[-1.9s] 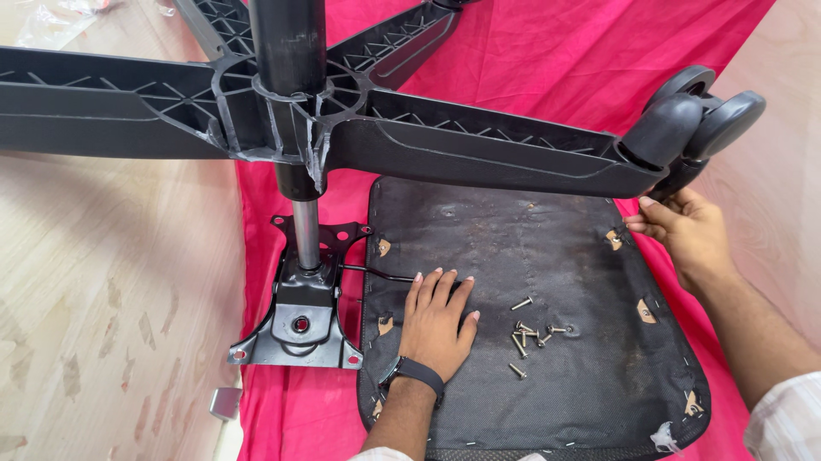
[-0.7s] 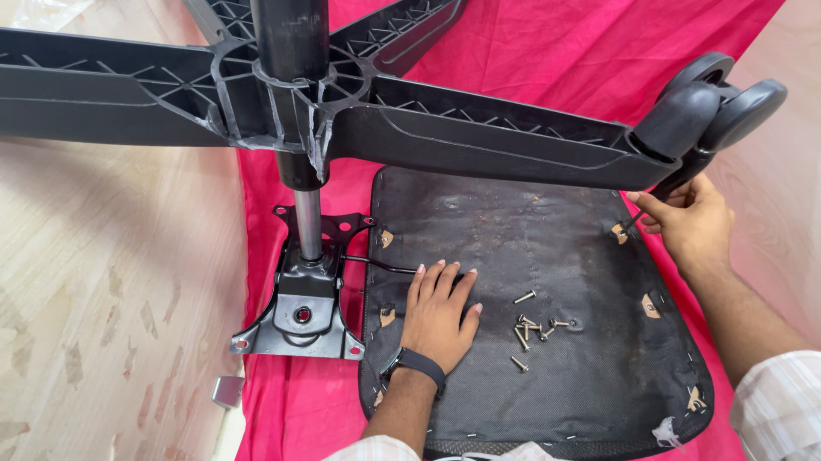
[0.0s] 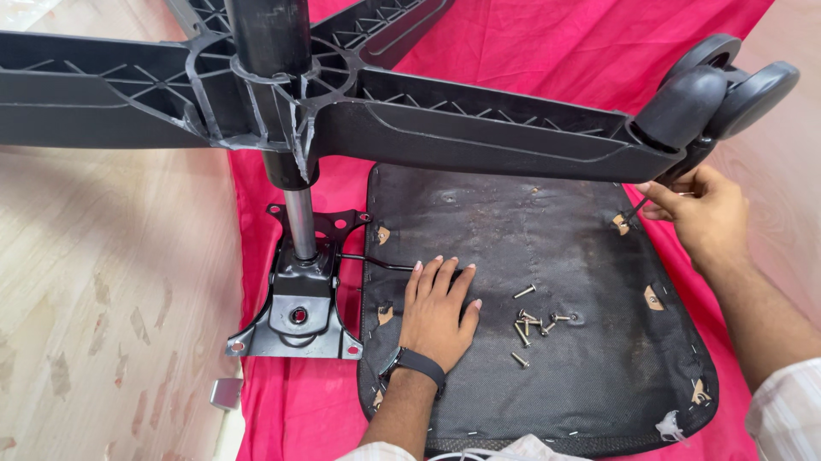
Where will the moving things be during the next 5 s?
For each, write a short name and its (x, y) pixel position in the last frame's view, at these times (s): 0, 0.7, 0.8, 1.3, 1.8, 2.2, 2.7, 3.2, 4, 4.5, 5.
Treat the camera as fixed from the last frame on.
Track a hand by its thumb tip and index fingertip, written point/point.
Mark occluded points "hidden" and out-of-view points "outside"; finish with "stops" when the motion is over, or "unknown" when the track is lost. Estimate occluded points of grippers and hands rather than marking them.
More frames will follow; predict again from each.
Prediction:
black-handled screwdriver: (667, 179) (689, 187) (686, 184) (671, 185) (650, 191) (653, 193) (683, 182) (684, 180) (564, 271) (456, 256) (450, 267)
left hand: (477, 303)/(470, 265) (477, 303)/(470, 265) (476, 302)/(470, 264) (477, 302)/(470, 264) (477, 300)/(470, 264) (476, 301)/(471, 265) (475, 300)/(469, 265) (476, 301)/(470, 265) (519, 262)/(511, 250) (471, 270)/(459, 249) (466, 282)/(452, 255)
right hand: (651, 187)/(658, 181) (654, 181)/(677, 195) (651, 180)/(677, 200) (630, 190)/(663, 190) (651, 200)/(650, 185) (647, 192)/(659, 178) (659, 188)/(670, 187) (657, 183)/(666, 183) (574, 274)/(556, 243) (478, 330)/(478, 281) (518, 307)/(516, 286)

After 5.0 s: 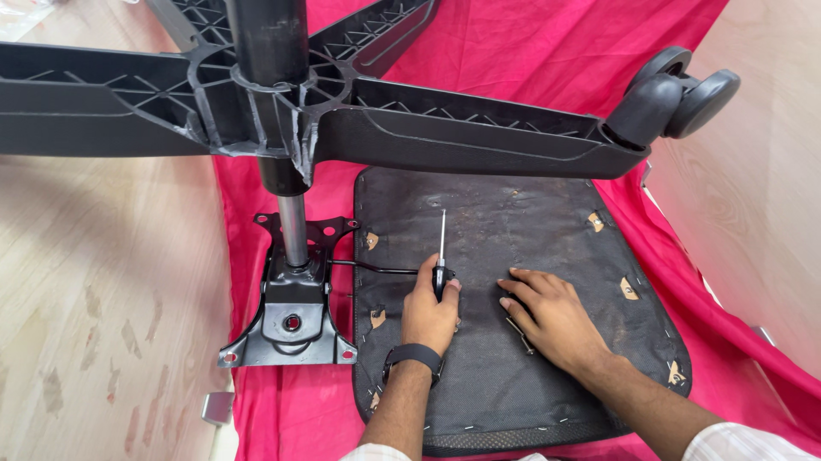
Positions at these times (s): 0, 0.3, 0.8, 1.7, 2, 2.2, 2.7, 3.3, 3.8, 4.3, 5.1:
black-handled screwdriver: (440, 269) (443, 270) (444, 271) (443, 270) (444, 272) (444, 270) (493, 247) (541, 267) (566, 283) stops
silver screw: hidden hidden hidden hidden hidden (525, 280) (611, 264) (641, 281) (629, 279) stops
left hand: (456, 283)/(441, 257) (457, 286)/(444, 261) (458, 287)/(442, 266) (454, 288)/(439, 266) (456, 289)/(441, 268) (458, 286)/(442, 264) (506, 287)/(487, 237) (556, 315)/(554, 262) (571, 328)/(579, 277) (571, 334)/(578, 282) (573, 327)/(579, 281)
right hand: (506, 305)/(503, 285) (517, 298)/(514, 288) (516, 302)/(521, 297) (517, 285)/(534, 291) (522, 288)/(531, 284) (527, 283)/(531, 286) (594, 262)/(597, 260) (636, 283)/(641, 271) (626, 283)/(635, 272) (630, 281)/(637, 271) (621, 281)/(640, 264)

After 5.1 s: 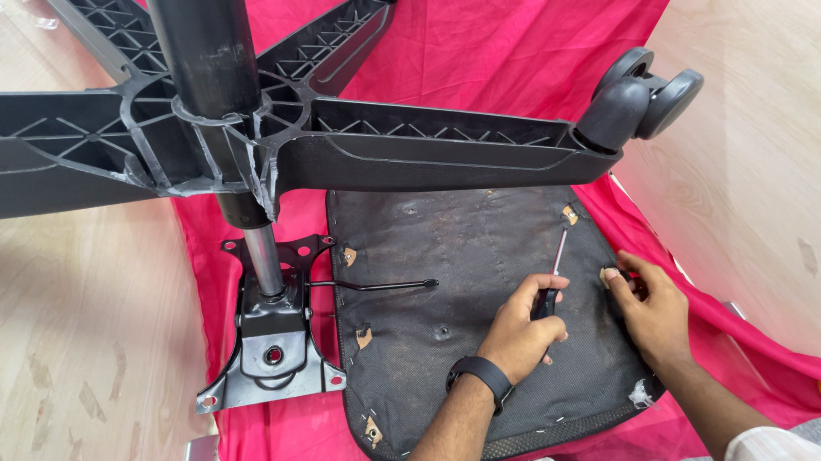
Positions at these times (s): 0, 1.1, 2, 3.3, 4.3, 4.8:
black-handled screwdriver: (550, 288) (568, 278) (691, 228) (685, 215) (673, 213) (671, 217)
left hand: (564, 332)/(564, 282) (576, 307)/(580, 268) (613, 237)/(625, 226) (701, 211)/(694, 176) (708, 220)/(671, 195) (716, 225)/(673, 199)
right hand: (605, 276)/(622, 257) (600, 290)/(646, 250) (667, 238)/(685, 224) (673, 245)/(679, 215) (656, 248)/(666, 224) (658, 250)/(668, 230)

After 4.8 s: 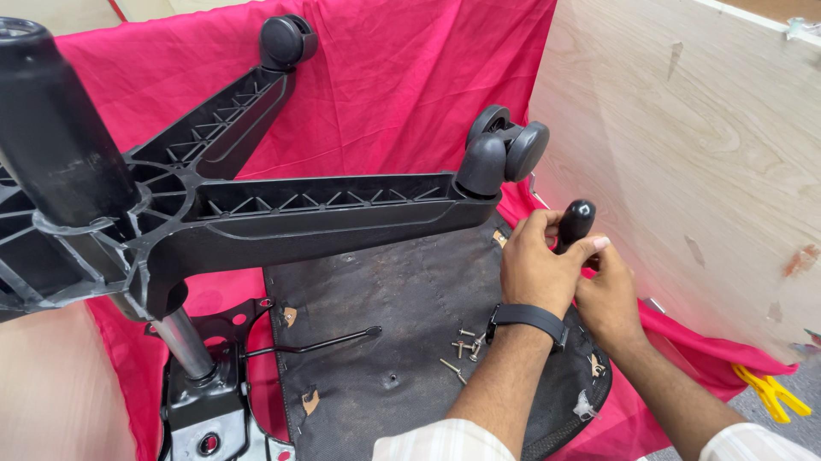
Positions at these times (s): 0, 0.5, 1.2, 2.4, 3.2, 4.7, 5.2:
black-handled screwdriver: (570, 234) (563, 233) (576, 234) (579, 238) (567, 237) (580, 247) (588, 255)
left hand: (600, 241)/(564, 220) (589, 245)/(558, 208) (584, 249)/(565, 213) (588, 248)/(554, 217) (578, 245)/(553, 218) (576, 251)/(567, 231) (601, 267)/(577, 237)

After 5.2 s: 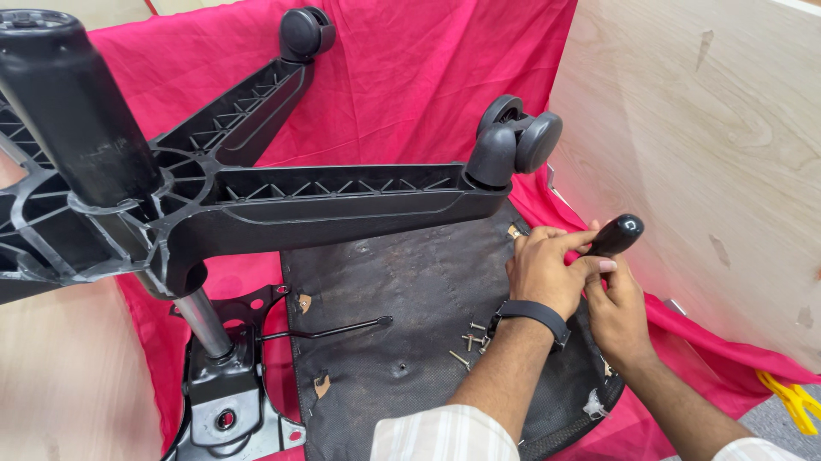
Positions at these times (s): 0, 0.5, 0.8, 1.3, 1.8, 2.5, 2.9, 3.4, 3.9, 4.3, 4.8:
black-handled screwdriver: (600, 250) (587, 238) (581, 237) (593, 234) (582, 234) (585, 242) (583, 239) (581, 235) (574, 239) (580, 236) (582, 234)
left hand: (613, 261)/(590, 231) (600, 247)/(575, 229) (597, 249)/(570, 224) (602, 246)/(580, 226) (594, 246)/(575, 223) (610, 256)/(574, 247) (604, 251)/(575, 221) (592, 248)/(569, 231) (593, 254)/(566, 239) (600, 253)/(569, 227) (594, 248)/(568, 226)
right hand: (587, 265)/(588, 243) (577, 260)/(575, 246) (581, 262)/(587, 241) (587, 262)/(588, 241) (580, 257)/(589, 226) (575, 266)/(581, 241) (571, 270)/(622, 209) (565, 263)/(572, 232) (562, 266)/(586, 220) (567, 260)/(574, 241) (568, 258)/(572, 247)

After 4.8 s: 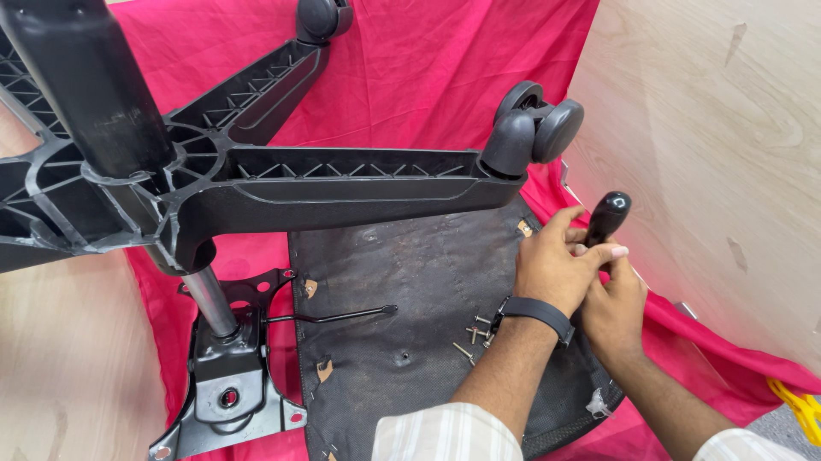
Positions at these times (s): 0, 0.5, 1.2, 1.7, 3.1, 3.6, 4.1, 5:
left hand: (610, 247)/(584, 224) (598, 239)/(579, 232) (593, 241)/(586, 212) (599, 244)/(585, 213) (625, 252)/(578, 203) (619, 249)/(572, 205) (623, 255)/(571, 205) (611, 245)/(588, 212)
right hand: (583, 257)/(587, 246) (584, 262)/(591, 242) (590, 257)/(605, 239) (588, 257)/(600, 240) (576, 259)/(597, 247) (575, 260)/(592, 245) (581, 265)/(591, 246) (586, 264)/(600, 236)

